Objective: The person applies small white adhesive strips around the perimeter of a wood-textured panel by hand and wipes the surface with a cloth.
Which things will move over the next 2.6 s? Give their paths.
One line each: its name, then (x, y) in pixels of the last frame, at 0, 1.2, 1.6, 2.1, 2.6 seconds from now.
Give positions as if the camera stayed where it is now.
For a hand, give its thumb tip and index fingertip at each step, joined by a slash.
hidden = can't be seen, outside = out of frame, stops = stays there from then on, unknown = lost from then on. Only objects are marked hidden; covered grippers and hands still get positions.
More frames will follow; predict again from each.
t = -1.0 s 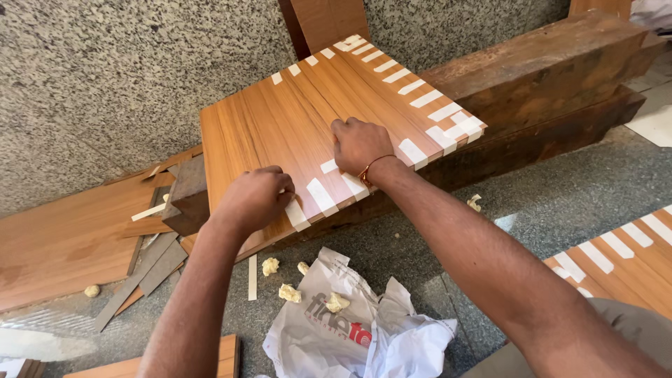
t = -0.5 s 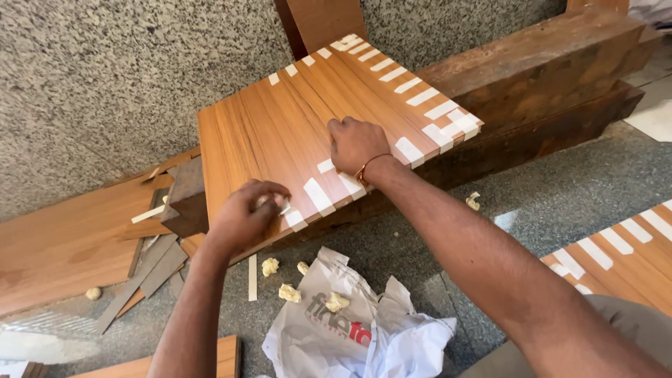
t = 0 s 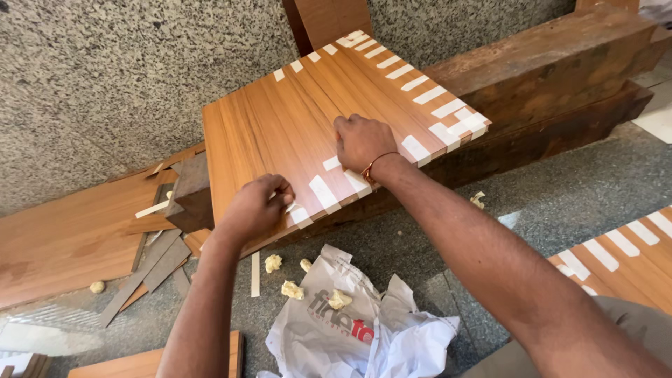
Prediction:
white adhesive tape strip: (298, 214) (310, 230) (306, 223) (302, 214) (297, 216)
left hand: (288, 197)/(286, 202) (306, 266)/(315, 251) (353, 265)/(345, 275) (315, 183)/(317, 174) (306, 187)/(309, 184)

